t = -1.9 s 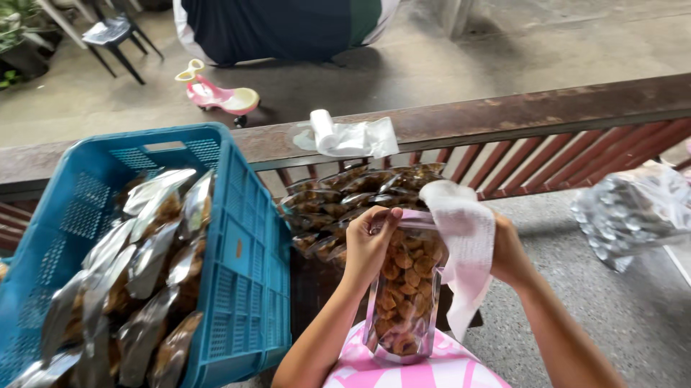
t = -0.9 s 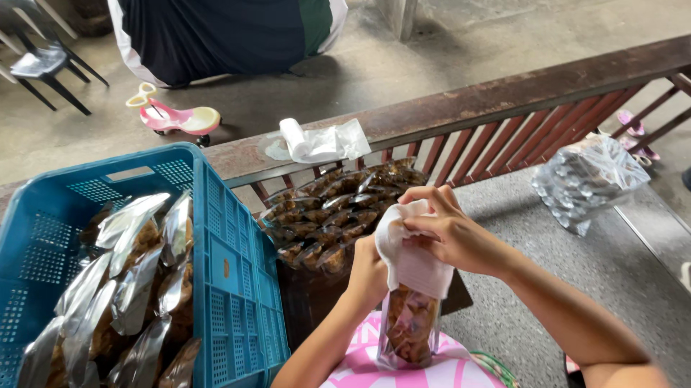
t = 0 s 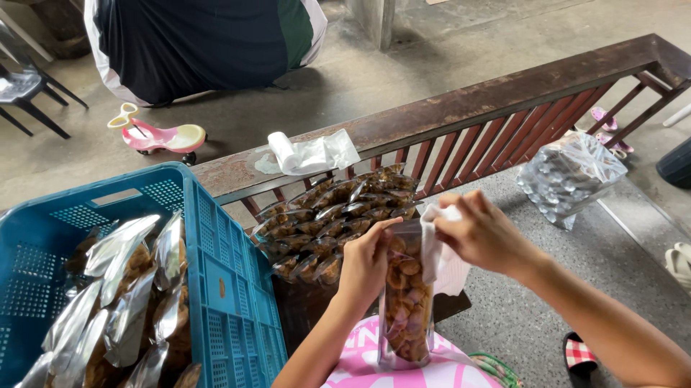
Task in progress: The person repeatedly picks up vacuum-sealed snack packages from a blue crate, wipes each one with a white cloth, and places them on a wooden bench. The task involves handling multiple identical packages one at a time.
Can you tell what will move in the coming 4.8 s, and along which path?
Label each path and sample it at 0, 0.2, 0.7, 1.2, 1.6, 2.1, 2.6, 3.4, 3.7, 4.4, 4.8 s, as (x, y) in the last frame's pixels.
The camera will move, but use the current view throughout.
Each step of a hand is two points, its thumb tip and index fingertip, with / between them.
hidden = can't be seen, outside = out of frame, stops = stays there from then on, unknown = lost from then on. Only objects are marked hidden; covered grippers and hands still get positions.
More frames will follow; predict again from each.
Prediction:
clear and silver snack pouch: (408, 293) (409, 287) (415, 296) (416, 289) (412, 289) (384, 228) (369, 221) (368, 213) (346, 189) (348, 212) (346, 208)
white cloth: (441, 248) (463, 219) (422, 256) (423, 246) (436, 242) (408, 279) (385, 239) (369, 203) (369, 239) (366, 244) (366, 237)
left hand: (385, 234)/(394, 222) (382, 225)/(377, 234) (387, 242)/(398, 231) (394, 236)/(397, 229) (384, 237)/(385, 237) (371, 225)/(348, 203) (349, 217)/(366, 202) (349, 204)/(371, 191) (329, 180)/(335, 177) (326, 209)/(352, 204) (338, 207)/(357, 204)
right hand: (442, 241)/(437, 224) (461, 205)/(456, 204) (421, 233)/(411, 227) (430, 226)/(430, 220) (451, 230)/(452, 229) (411, 276)/(413, 249) (373, 260)/(372, 224) (368, 209)/(385, 179) (370, 237)/(379, 212) (359, 247)/(352, 213) (353, 212)/(360, 187)

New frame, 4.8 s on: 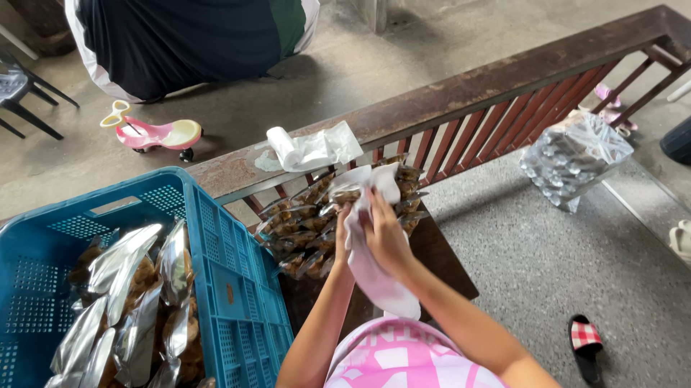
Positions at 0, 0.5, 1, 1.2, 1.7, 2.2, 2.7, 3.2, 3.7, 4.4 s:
clear and silver snack pouch: (352, 210) (360, 208) (371, 220) (415, 241) (433, 250) (401, 237) (398, 229) stops
white cloth: (376, 242) (381, 248) (408, 279) (439, 288) (471, 292) (436, 280) (415, 284) (321, 251) (291, 275) (314, 261)
clear and silver snack pouch: (121, 253) (121, 253) (121, 253) (121, 253) (121, 253) (121, 253) (121, 253) (121, 253) (106, 261) (91, 202)
left hand: (344, 211)/(363, 206) (356, 217)/(368, 201) (344, 207)/(363, 196) (408, 219)/(416, 213) (425, 247)/(421, 233) (398, 231)/(395, 226) (406, 260)/(404, 263) (230, 226)/(223, 228) (83, 282)/(59, 291) (46, 234)/(45, 243)
right hand: (361, 217)/(367, 191) (367, 223)/(378, 186) (419, 259)/(417, 237) (457, 259)/(446, 238) (432, 258)/(445, 238) (390, 241)/(405, 222) (403, 253)/(397, 248) (355, 233)/(340, 242) (263, 231)/(253, 237) (283, 224)/(273, 220)

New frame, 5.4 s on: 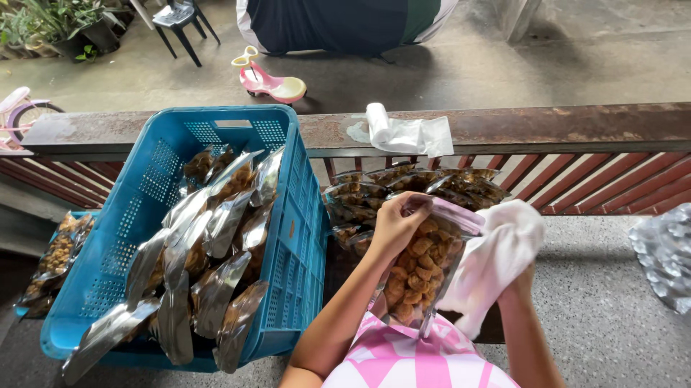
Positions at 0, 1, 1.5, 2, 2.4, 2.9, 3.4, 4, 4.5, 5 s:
white cloth: (494, 261) (446, 233) (451, 233) (469, 233) (461, 229) (492, 209) (458, 241) (451, 216) (438, 212) (424, 207)
clear and silver snack pouch: (421, 264) (409, 277) (419, 278) (419, 270) (408, 270) (416, 269) (415, 274) (407, 261) (419, 228) (403, 193)
left hand: (431, 205)/(429, 200) (430, 211)/(428, 199) (427, 206)/(441, 197) (420, 200)/(431, 199) (415, 188)/(423, 194) (430, 195)/(433, 193) (422, 207)/(436, 193) (399, 186)/(411, 183) (398, 157)/(391, 149) (383, 182)/(410, 177)
right hand: (487, 232)/(492, 213) (435, 258)/(444, 228) (438, 229)/(438, 203) (463, 230)/(472, 212) (458, 230)/(465, 210) (472, 208)/(477, 193) (452, 216)/(453, 201) (459, 211)/(462, 202) (440, 205)/(431, 194) (397, 237)/(385, 210)

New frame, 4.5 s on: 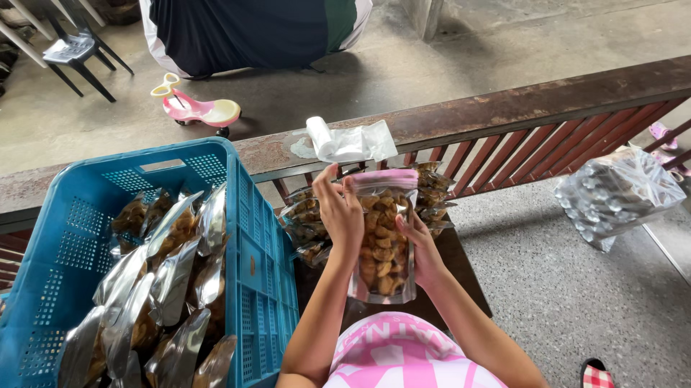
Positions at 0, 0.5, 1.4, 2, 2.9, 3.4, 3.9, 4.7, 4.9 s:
white cloth: (398, 224) (385, 222) (337, 207) (338, 237) (347, 253) (387, 227) (351, 226) (359, 216) (347, 236)
clear and silver snack pouch: (383, 237) (360, 206) (352, 227) (297, 193) (311, 194) (303, 208) (327, 204) (345, 214) (319, 202)
left hand: (349, 177)/(341, 169) (340, 203)/(365, 192) (333, 227)/(349, 204) (301, 222)/(284, 192) (293, 202)/(300, 184) (253, 216)/(303, 187) (307, 229)/(333, 189) (315, 223)/(357, 191) (278, 214)/(315, 185)
right hand: (399, 217)/(389, 206) (365, 257)/(348, 232) (318, 223)/(339, 151) (325, 238)/(347, 189) (372, 213)/(354, 206) (343, 310)/(318, 267) (320, 217)/(345, 171) (321, 215)/(349, 176) (330, 244)/(353, 200)

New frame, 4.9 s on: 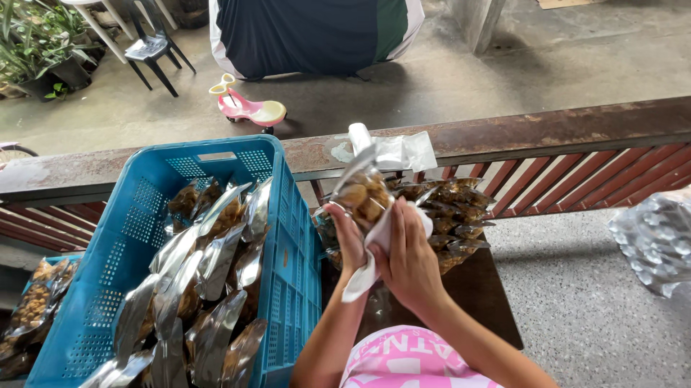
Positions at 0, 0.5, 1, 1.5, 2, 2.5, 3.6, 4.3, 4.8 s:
white cloth: (383, 242) (425, 276) (307, 185) (305, 196) (283, 189) (297, 206) (313, 211) stops
clear and silver snack pouch: (365, 205) (345, 231) (324, 266) (322, 272) (333, 275) (331, 288) (496, 274) (485, 261) (483, 271)
left hand: (325, 211)/(361, 189) (315, 222)/(339, 196) (331, 245)/(334, 232) (327, 255)/(330, 245) (320, 254)/(335, 245) (334, 272)/(340, 266) (485, 275)/(468, 263) (476, 272)/(474, 272) (479, 292)/(473, 282)
right hand: (372, 247)/(400, 206) (425, 251)/(427, 227) (273, 154)/(262, 128) (264, 161)/(250, 151) (291, 214)/(269, 186) (266, 192)/(235, 183) (480, 285)/(492, 268) (481, 275)/(490, 263) (476, 298)/(493, 288)

